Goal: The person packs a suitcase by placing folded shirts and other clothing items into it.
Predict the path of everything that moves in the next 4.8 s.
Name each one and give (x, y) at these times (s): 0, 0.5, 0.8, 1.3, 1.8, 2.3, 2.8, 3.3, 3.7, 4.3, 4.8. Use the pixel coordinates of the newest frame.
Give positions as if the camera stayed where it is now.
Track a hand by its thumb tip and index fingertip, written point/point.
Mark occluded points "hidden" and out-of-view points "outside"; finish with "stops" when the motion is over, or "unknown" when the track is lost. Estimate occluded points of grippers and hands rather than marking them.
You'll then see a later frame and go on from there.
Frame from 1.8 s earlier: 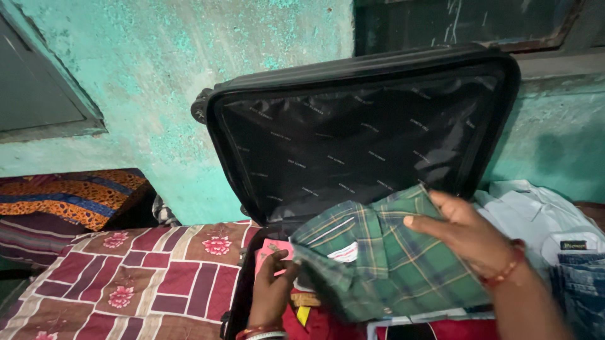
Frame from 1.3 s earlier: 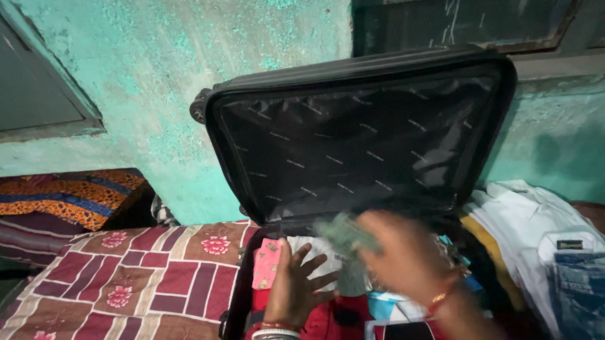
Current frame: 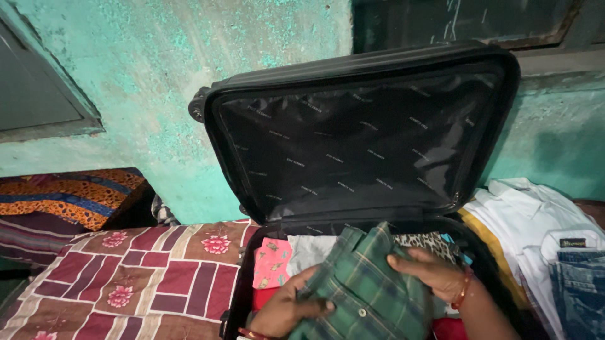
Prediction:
green plaid shirt: (367, 288) (371, 269) (348, 252) (356, 278) (357, 279) (357, 280) (352, 281) (351, 281) (357, 280) (366, 287) (366, 287)
left hand: (329, 308)/(338, 271) (306, 268)/(302, 259) (255, 271)/(277, 259) (304, 276)/(301, 263) (320, 260)/(304, 237) (338, 272)/(322, 253) (335, 274)/(313, 255) (299, 270)/(286, 264) (306, 270)/(300, 261) (314, 306)/(318, 290) (296, 273)/(295, 262)
right hand: (391, 257)/(387, 259) (382, 224)/(367, 224) (398, 194)/(376, 192) (401, 244)/(409, 251) (362, 252)/(360, 235) (355, 266)/(356, 243) (395, 256)/(407, 240) (393, 256)/(404, 242) (395, 255)/(407, 238) (397, 276)/(374, 254) (390, 265)/(384, 242)

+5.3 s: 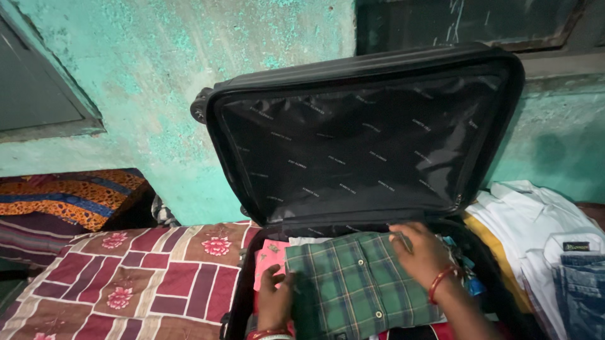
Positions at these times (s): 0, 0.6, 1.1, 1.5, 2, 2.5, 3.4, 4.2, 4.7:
green plaid shirt: (357, 285) (358, 283) (356, 280) (376, 277) (395, 265) (377, 243) (347, 294) (361, 291) (353, 290)
left hand: (291, 273)/(279, 265) (308, 280)/(286, 275) (310, 269)/(300, 260) (337, 254)/(332, 241) (337, 244)/(345, 228) (280, 258)/(311, 250) (295, 266)/(269, 247) (318, 275)/(298, 253) (320, 276)/(298, 254)
right hand: (394, 240)/(394, 229) (356, 265)/(358, 244) (390, 255)/(403, 236) (352, 265)/(357, 244) (389, 254)/(386, 243) (435, 222)/(416, 219) (367, 263)/(369, 238) (338, 279)/(341, 254) (377, 254)/(385, 237)

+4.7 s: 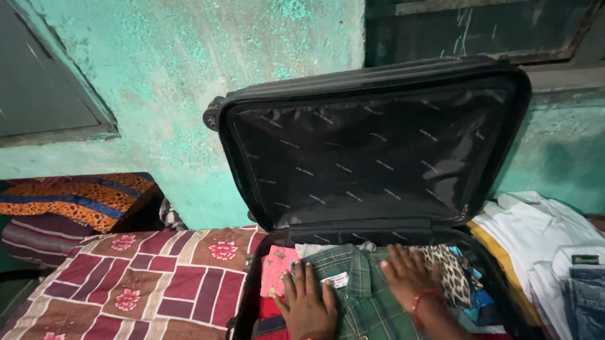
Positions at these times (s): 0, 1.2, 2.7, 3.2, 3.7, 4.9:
green plaid shirt: (359, 297) (352, 296) (355, 298) (352, 300) (361, 299) (576, 252)
left hand: (327, 283)/(305, 260) (333, 284)/(305, 263) (314, 293)/(281, 279) (316, 292)/(280, 296) (304, 294)/(293, 284) (500, 246)/(494, 223)
right hand: (384, 262)/(392, 245) (379, 276)/(386, 256) (375, 276)/(383, 257) (375, 277)/(384, 255) (394, 282)/(409, 276) outside

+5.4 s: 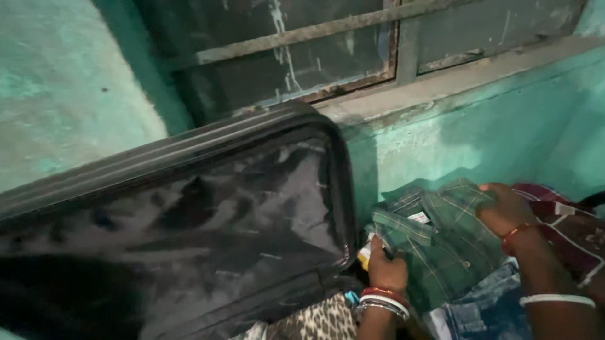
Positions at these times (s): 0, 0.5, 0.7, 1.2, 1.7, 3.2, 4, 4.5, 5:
green plaid shirt: (442, 241) (438, 238) (444, 237) (432, 244) (429, 237) (418, 253) stops
light grey printed garment: (248, 333) (248, 333) (248, 333) (248, 333) (248, 333) outside outside outside outside
left hand: (398, 252)/(386, 229) (415, 252)/(380, 225) (438, 228)/(416, 202) (428, 237)/(412, 218) (407, 251)/(393, 219) outside outside outside outside
right hand: (480, 209)/(483, 187) (458, 207)/(463, 189) (439, 237)/(429, 213) (425, 233)/(418, 212) (410, 224)/(412, 218) outside outside outside/(297, 334) outside

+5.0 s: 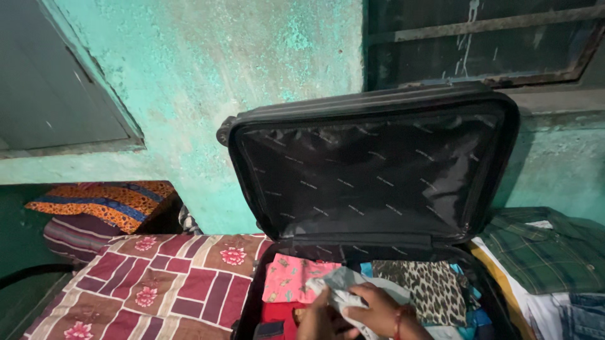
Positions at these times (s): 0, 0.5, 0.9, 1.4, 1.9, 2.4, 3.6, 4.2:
light grey printed garment: (359, 297) (359, 301) (357, 297) (368, 294) (383, 301) (378, 300) (370, 300) (378, 304)
left hand: (324, 287)/(343, 291) (344, 304)/(339, 284) (339, 301)/(342, 277) (298, 281)/(302, 263) (339, 298)/(318, 273) (358, 319)/(347, 299) (285, 290)/(273, 276) (342, 309)/(316, 285)
right hand: (347, 312)/(345, 291) (362, 290)/(358, 283) (366, 284)/(367, 274) (421, 266)/(413, 266) (426, 283)/(420, 284) (418, 289)/(431, 277) (447, 287)/(458, 272) (390, 286)/(396, 267)

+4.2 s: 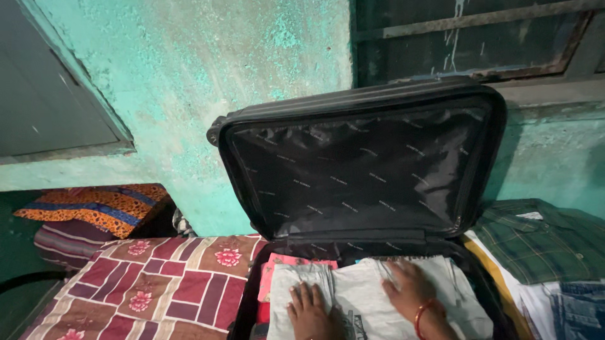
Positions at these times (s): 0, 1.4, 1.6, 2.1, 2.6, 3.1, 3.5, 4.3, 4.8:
light grey printed garment: (373, 300) (356, 298) (350, 293) (359, 294) (369, 294) (374, 297) (378, 297) (381, 297) (395, 291)
left hand: (338, 307)/(311, 284) (221, 279)/(241, 268) (210, 282)/(234, 274) (228, 283)/(240, 272) (269, 285)/(271, 267) (318, 312)/(314, 284) (284, 304)/(273, 291) (287, 293)/(287, 286) (355, 280)/(350, 260)
right hand: (384, 282)/(390, 264) (312, 325)/(311, 298) (312, 328)/(307, 300) (282, 315)/(279, 301) (295, 277)/(277, 277) (316, 281)/(312, 276) (325, 288)/(330, 265) (319, 295)/(321, 287) (367, 262)/(351, 279)

